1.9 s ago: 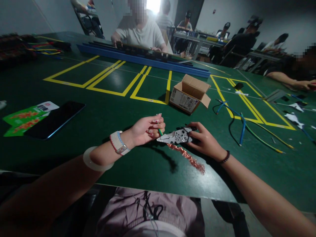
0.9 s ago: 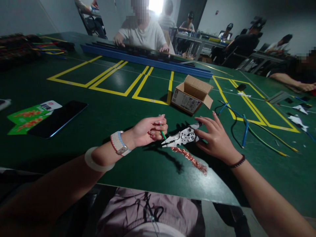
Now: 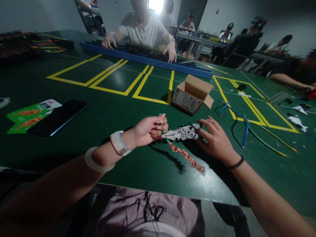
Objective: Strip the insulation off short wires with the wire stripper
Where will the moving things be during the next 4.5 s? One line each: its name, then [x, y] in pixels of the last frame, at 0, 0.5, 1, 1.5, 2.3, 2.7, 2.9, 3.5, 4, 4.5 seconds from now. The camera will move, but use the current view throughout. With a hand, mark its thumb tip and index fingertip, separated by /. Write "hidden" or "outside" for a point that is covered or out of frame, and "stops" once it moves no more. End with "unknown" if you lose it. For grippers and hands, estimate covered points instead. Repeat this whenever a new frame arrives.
gray-handled wire stripper: [187, 132] [190, 131] [194, 131] [196, 130] [195, 129] [194, 128] [193, 129] [191, 135] [192, 133] [191, 132]
green-yellow wire with frayed copper strands: [172, 146] [171, 139] [170, 139] [170, 133] [169, 127] [170, 126] [169, 127] [167, 134] stops
left hand: [166, 116]/[159, 123] [161, 111]/[154, 118] [160, 110]/[154, 118] [157, 107]/[154, 116] [157, 103]/[155, 116] [156, 103]/[156, 117] [156, 103]/[155, 116] [161, 107]/[156, 117] [160, 107]/[154, 116] [158, 105]/[154, 116]
right hand: [197, 138]/[193, 133] [199, 139]/[196, 132] [203, 137]/[199, 130] [209, 136]/[203, 129] [207, 135]/[206, 130] [205, 134]/[205, 128] [206, 135]/[206, 130] [201, 143]/[198, 140] [201, 142]/[200, 136] [202, 139]/[200, 134]

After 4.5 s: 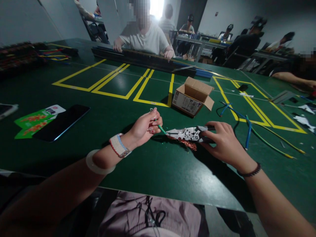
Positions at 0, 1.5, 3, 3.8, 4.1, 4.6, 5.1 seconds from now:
gray-handled wire stripper: [192, 134] [189, 134] [196, 133] [205, 127] [196, 124] [195, 125] [197, 120]
green-yellow wire with frayed copper strands: [169, 137] [168, 134] [170, 130] [167, 127] [170, 133] [172, 132] [177, 134]
left hand: [158, 108]/[154, 119] [154, 108]/[151, 117] [155, 114]/[154, 118] [152, 106]/[148, 112] [158, 114]/[159, 115] [159, 125]/[160, 121] [154, 123]/[164, 127]
right hand: [203, 141]/[201, 136] [199, 144]/[197, 138] [208, 142]/[206, 140] [213, 142]/[210, 139] [203, 136]/[203, 132] [196, 134]/[194, 132] [200, 131]/[199, 128]

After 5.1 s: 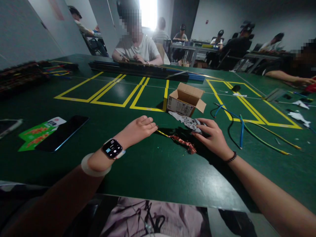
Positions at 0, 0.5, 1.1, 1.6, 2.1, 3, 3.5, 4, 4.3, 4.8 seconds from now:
gray-handled wire stripper: [190, 123] [197, 122] [199, 124] [186, 138] [184, 142] [191, 137] [195, 127] [202, 122] [201, 123] [192, 127]
green-yellow wire with frayed copper strands: [172, 137] [170, 130] [168, 146] [169, 155] [174, 154] [175, 142] [174, 135] [174, 136] [175, 132] [166, 109]
left hand: [150, 128]/[159, 132] [146, 126]/[153, 126] [151, 126]/[161, 124] [158, 133]/[165, 129] [157, 131]/[161, 128] [154, 129]/[157, 127] [154, 131]/[162, 129] [160, 137]/[160, 141] [160, 132]/[162, 132] [159, 126]/[161, 126]
right hand: [194, 133]/[193, 130] [197, 132]/[194, 127] [201, 134]/[198, 131] [193, 147]/[186, 140] [196, 149]/[188, 141] [202, 143]/[194, 137] [204, 136]/[201, 131] [202, 133]/[205, 130] [202, 134]/[204, 130] [197, 136]/[190, 139]

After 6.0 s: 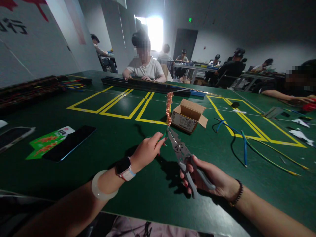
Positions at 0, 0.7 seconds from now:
right hand: [191, 157]/[192, 171] [192, 151]/[183, 169]

